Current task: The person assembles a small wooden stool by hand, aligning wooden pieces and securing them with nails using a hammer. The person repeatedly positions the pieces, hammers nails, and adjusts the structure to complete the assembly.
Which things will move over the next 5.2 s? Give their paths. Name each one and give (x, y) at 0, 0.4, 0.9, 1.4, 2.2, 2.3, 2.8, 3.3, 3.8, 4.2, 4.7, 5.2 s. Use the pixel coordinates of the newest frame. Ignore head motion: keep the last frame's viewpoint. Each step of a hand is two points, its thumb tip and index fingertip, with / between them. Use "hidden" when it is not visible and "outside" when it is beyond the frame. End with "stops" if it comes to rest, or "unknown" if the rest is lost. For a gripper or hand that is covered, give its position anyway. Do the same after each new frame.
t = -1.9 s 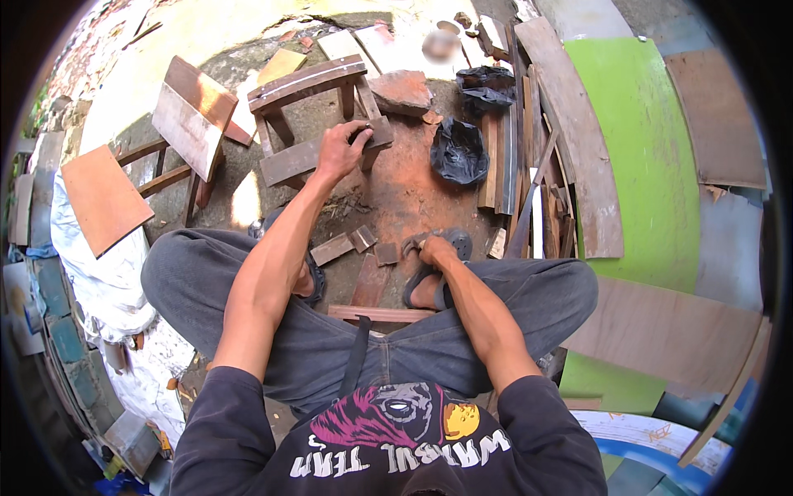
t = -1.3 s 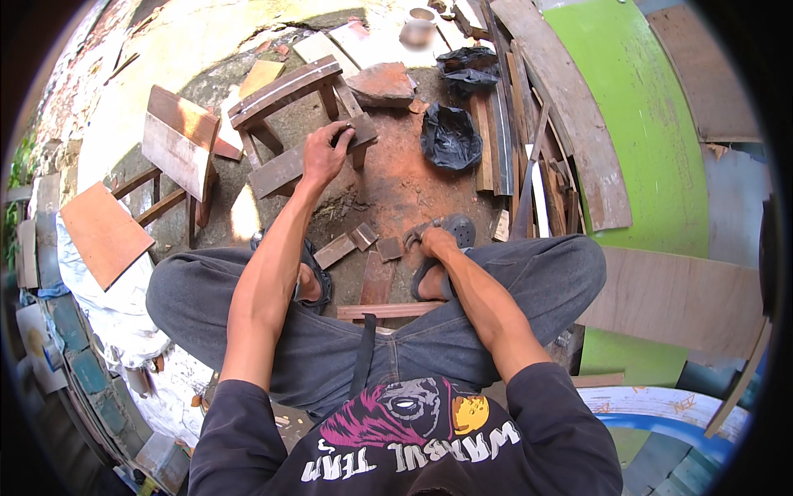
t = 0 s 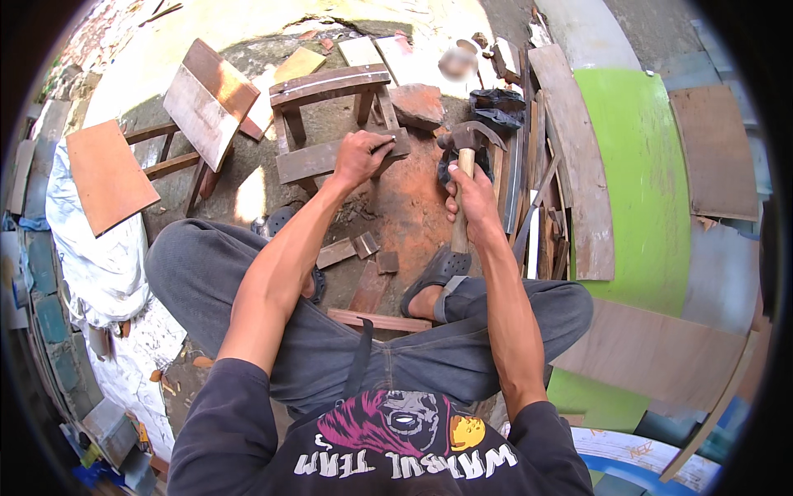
claw hammer with wooden handle: (466, 167) (434, 152) (431, 147) (425, 158) (438, 172) (440, 173) (434, 166) (434, 164) (436, 132) (427, 134) (423, 139) (423, 124)
left hand: (392, 146)/(390, 141) (394, 149)/(394, 143) (393, 151)/(393, 145) (392, 154)/(393, 146) (386, 161)/(392, 143) (382, 160)/(389, 140) (390, 165)/(391, 135) (389, 165)/(385, 131) (363, 172)/(349, 138) (365, 173)/(353, 143) stops
right hand: (454, 166)/(450, 168) (418, 161)/(426, 153) (414, 161)/(427, 139) (411, 170)/(424, 146) (424, 185)/(440, 165) (426, 187)/(442, 168) (423, 177)/(431, 169) (423, 176)/(430, 169) (420, 149)/(428, 140) (420, 151)/(427, 148) (424, 151)/(429, 152) (426, 143)/(435, 142)

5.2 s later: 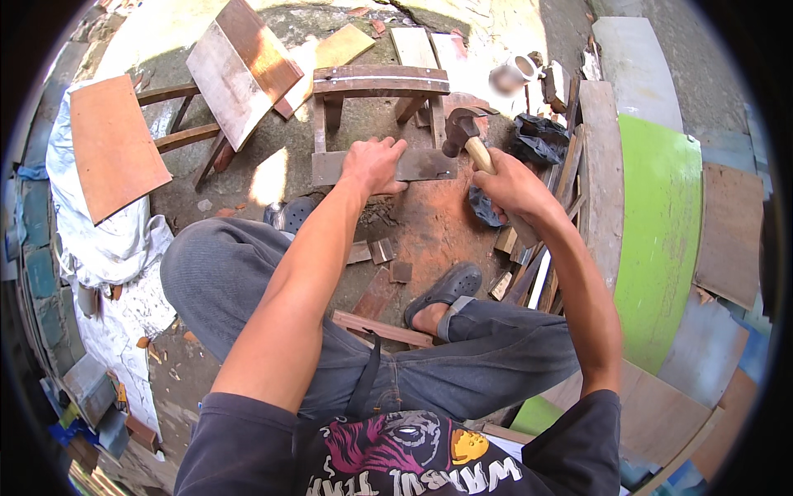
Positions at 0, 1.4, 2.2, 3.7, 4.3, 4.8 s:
claw hammer with wooden handle: (480, 156) (498, 195) (476, 201) (489, 187) (488, 190) (482, 185)
left hand: (400, 184)/(397, 149) (416, 182)/(420, 143) (436, 180)/(438, 168) (409, 180)/(426, 137) (406, 179)/(415, 142) (405, 178)/(416, 143)
right hand: (479, 179)/(485, 177) (482, 214)/(487, 202) (463, 213)/(470, 203) (473, 201)/(485, 188) (473, 202)/(481, 195) (468, 201)/(476, 189)

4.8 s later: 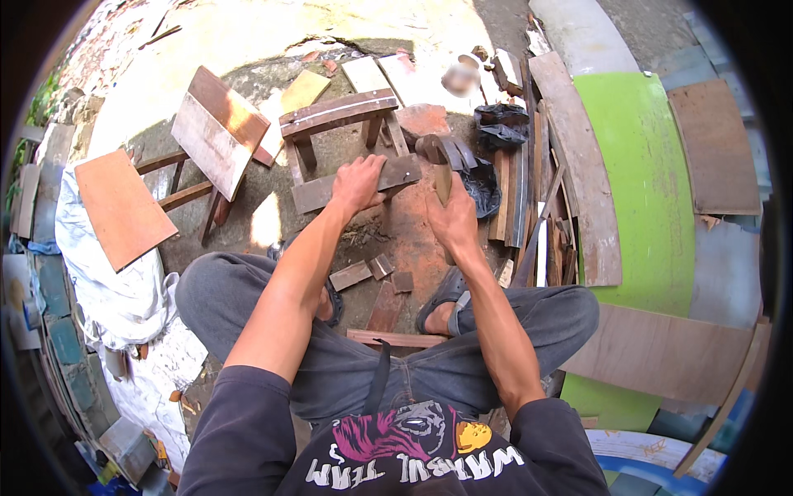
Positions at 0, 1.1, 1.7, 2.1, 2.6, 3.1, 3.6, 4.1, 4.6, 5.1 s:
claw hammer with wooden handle: (442, 176) (441, 167) (458, 166) (433, 178) (427, 185) (435, 180) (433, 186) (427, 176) (432, 172) (444, 181)
right hand: (433, 193)/(440, 182) (429, 187)/(437, 179) (435, 182)/(439, 179) (432, 196)/(435, 190) (427, 203)/(428, 191) (434, 202)/(436, 198) (431, 200)/(433, 191) (428, 193)/(430, 186) (420, 191)/(426, 184) (422, 197)/(427, 193)

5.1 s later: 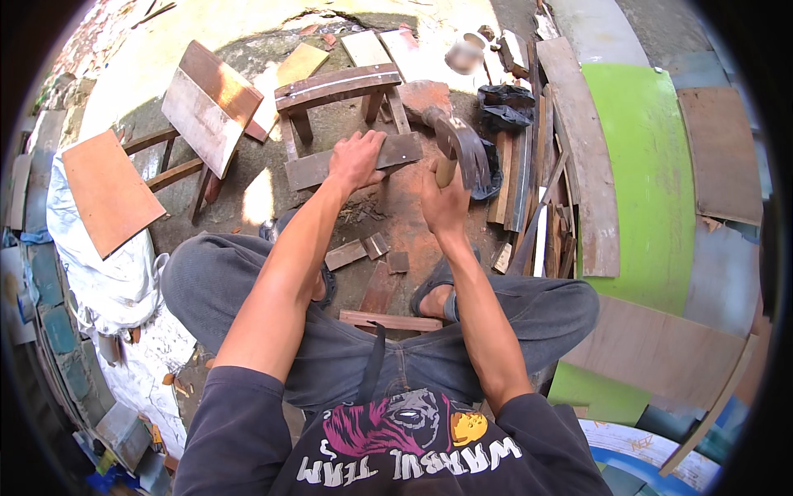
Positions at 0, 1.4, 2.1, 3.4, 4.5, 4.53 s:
claw hammer with wooden handle: (449, 161) (430, 253) (430, 250) (463, 232) stops
left hand: (380, 172)/(383, 136) (392, 165)/(385, 132) (409, 165)/(398, 126) (397, 169)/(390, 135) (395, 175)/(389, 140) (394, 175)/(389, 140)
right hand: (425, 177)/(430, 173) (423, 264)/(422, 268) (419, 260)/(422, 263) (467, 178)/(467, 177) (469, 164)/(470, 163) (468, 164)/(470, 163)

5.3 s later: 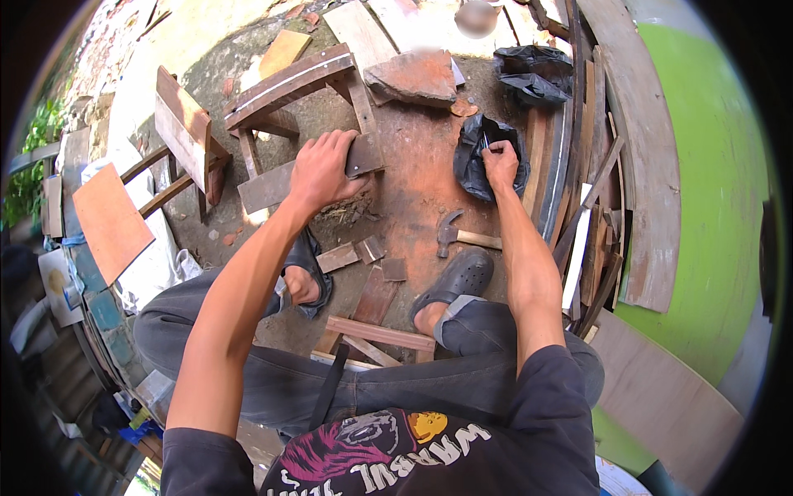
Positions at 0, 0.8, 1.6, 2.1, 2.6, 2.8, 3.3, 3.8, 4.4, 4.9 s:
small metal nail: (487, 144) (471, 206) (377, 201) (364, 129) (358, 126) (359, 125) (358, 126) (358, 125) (359, 120) (358, 128)
left hand: (366, 175)/(354, 134) (402, 205)/(397, 192) (376, 208)/(374, 200) (363, 135)/(358, 129) (363, 133)/(357, 124) (365, 134)/(359, 125) (362, 138)/(354, 131) (363, 135)/(356, 132) (367, 125)/(364, 130) (361, 137)/(357, 133)
right hand: (486, 149)/(492, 149) (467, 219)/(466, 220) (440, 229)/(448, 220) (460, 244)/(478, 230) (461, 242)/(478, 230) stops

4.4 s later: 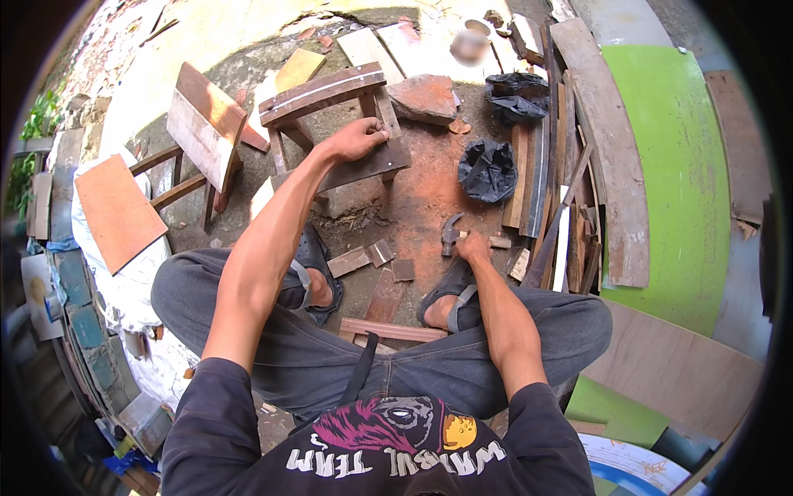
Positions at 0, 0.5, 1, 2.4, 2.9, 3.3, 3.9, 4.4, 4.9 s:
claw hammer with wooden handle: (468, 237) (469, 237) (470, 237) (422, 207) (292, 206) (301, 181) (334, 206) (308, 197) (279, 209)
small metal nail: (380, 130) (382, 135) (384, 138) (397, 138) (396, 137) (398, 140) (395, 144) stops
left hand: (389, 134)/(383, 140) (386, 143)/(380, 140) (385, 143)/(383, 138) (394, 147)/(394, 139) (394, 149)/(396, 141) (392, 149)/(394, 141) (392, 153)/(392, 141) stops
right hand: (460, 241)/(470, 235) (459, 240)/(470, 233) (462, 238)/(472, 229) (467, 205)/(477, 191) (412, 169)/(431, 141) (413, 154)/(437, 123) (426, 176)/(446, 142) (412, 177)/(431, 147) (407, 188)/(423, 156)

